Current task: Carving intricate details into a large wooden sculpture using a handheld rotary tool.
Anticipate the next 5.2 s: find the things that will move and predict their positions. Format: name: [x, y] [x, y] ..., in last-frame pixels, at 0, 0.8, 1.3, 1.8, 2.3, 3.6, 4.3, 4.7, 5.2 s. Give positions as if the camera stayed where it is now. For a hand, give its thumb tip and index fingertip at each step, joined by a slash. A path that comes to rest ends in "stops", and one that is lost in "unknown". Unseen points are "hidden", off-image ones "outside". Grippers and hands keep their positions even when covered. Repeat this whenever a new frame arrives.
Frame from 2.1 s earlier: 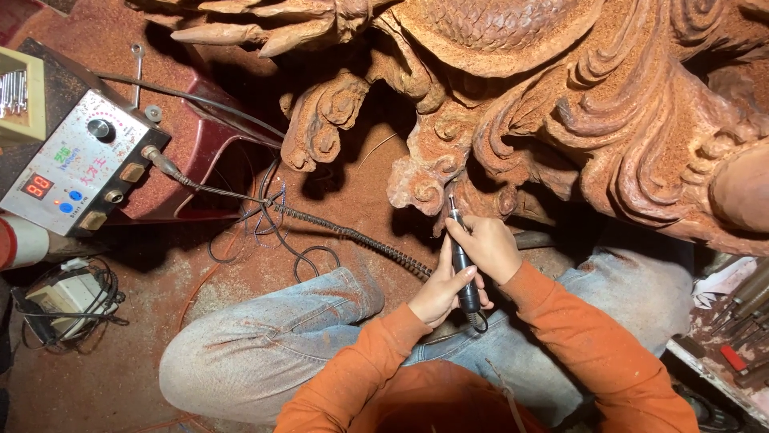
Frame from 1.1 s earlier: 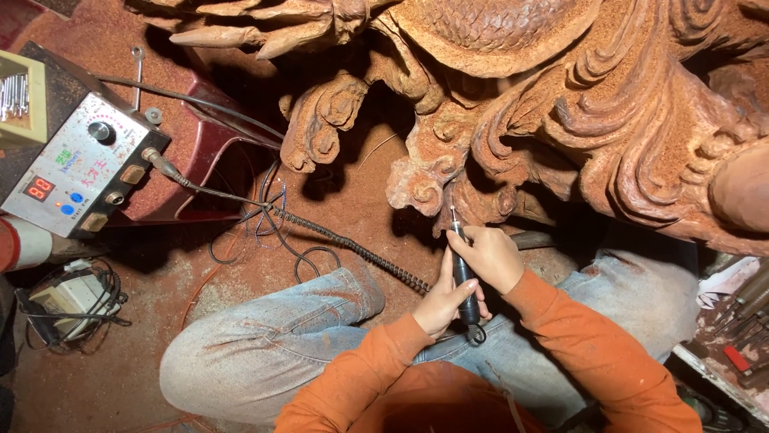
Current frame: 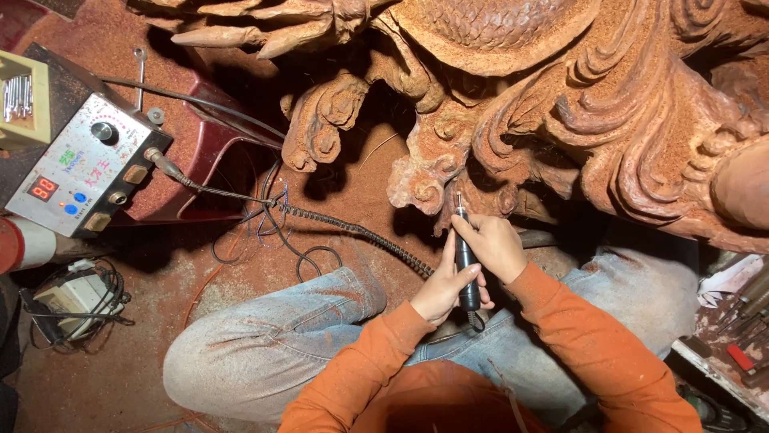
black handheld rotary tool: [466, 262] [473, 276] [472, 278] [472, 279] [475, 287] stops
left hand: [476, 263]/[450, 224] [482, 277]/[453, 241] [481, 278]/[452, 245] [481, 280]/[454, 247] [484, 291]/[458, 257] [489, 294]/[468, 255] [488, 298]/[477, 273] [487, 291]/[481, 275] [488, 293]/[483, 279]
right hand: [451, 219]/[469, 248] [453, 233]/[476, 257] [448, 238]/[476, 260] [449, 239]/[476, 261] [456, 247]/[476, 264] [467, 248]/[479, 260] [466, 254]/[483, 267] [463, 249]/[480, 262] [461, 250]/[481, 262]

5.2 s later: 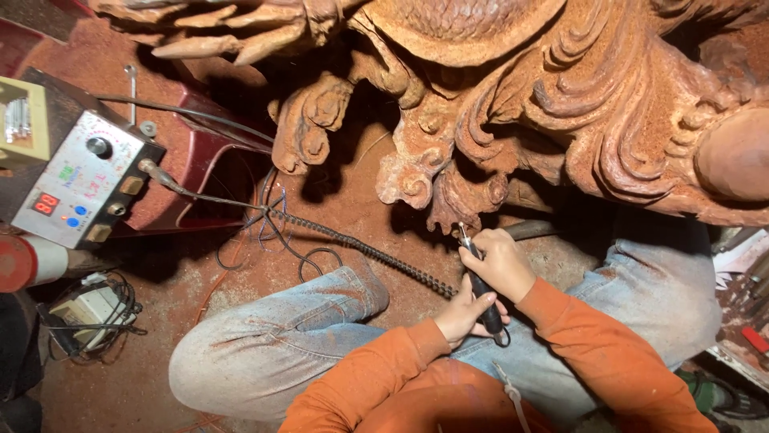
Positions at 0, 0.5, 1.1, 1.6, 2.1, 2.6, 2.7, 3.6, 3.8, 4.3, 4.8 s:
black handheld rotary tool: [482, 286] [472, 253] [472, 252] [472, 258] [476, 295] [473, 286] stops
left hand: [489, 292]/[485, 279] [488, 283]/[477, 238] [486, 279]/[475, 238] [487, 279]/[483, 251] [482, 294]/[478, 289] [480, 284]/[476, 283] stops
right hand: [458, 250]/[480, 262] [457, 239]/[468, 242] [455, 236]/[470, 243] [451, 234]/[464, 236] [460, 262]/[474, 268] [453, 250]/[476, 267] [455, 247]/[478, 267] [453, 248]/[476, 267] [453, 248]/[476, 267] [452, 246]/[474, 265] [455, 253]/[465, 253]

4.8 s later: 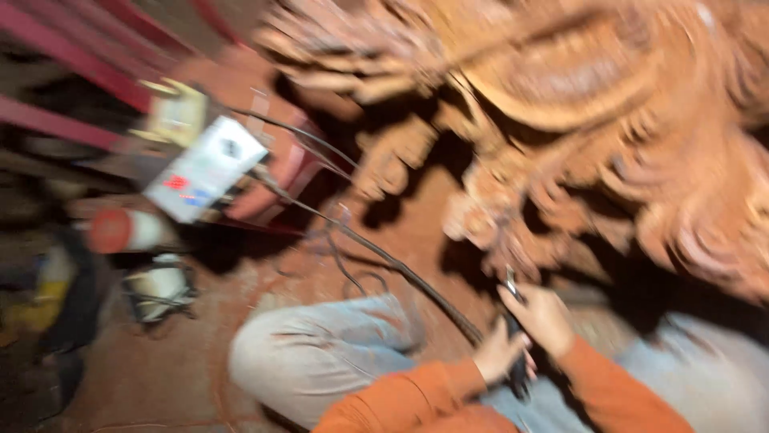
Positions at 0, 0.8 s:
left hand: [525, 338]/[519, 332] [528, 328]/[521, 302]

